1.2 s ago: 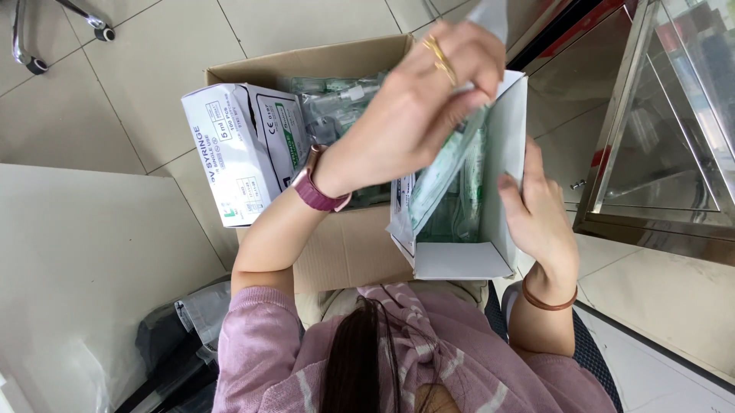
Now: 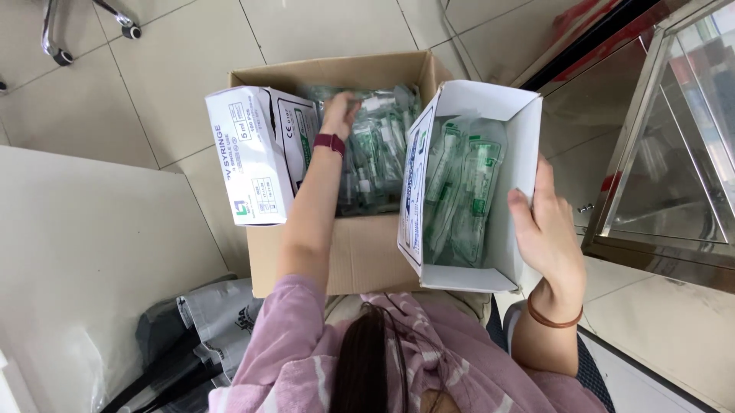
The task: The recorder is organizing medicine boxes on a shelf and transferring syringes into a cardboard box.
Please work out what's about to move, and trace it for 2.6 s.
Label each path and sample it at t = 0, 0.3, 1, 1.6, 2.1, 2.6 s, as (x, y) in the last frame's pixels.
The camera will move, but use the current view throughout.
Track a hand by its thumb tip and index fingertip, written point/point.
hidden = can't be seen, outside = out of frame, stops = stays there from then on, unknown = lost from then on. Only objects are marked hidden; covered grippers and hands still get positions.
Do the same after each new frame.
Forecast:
syringe in clear green wrapper: hidden (345, 105) (476, 190) (482, 199) stops
syringe in clear green wrapper: hidden hidden hidden hidden (365, 110) (383, 64)
left hand: (354, 96)/(349, 90) (347, 85)/(339, 87) (456, 146)/(453, 104) (491, 123)/(487, 87) (367, 119)/(362, 99) (391, 87)/(385, 55)

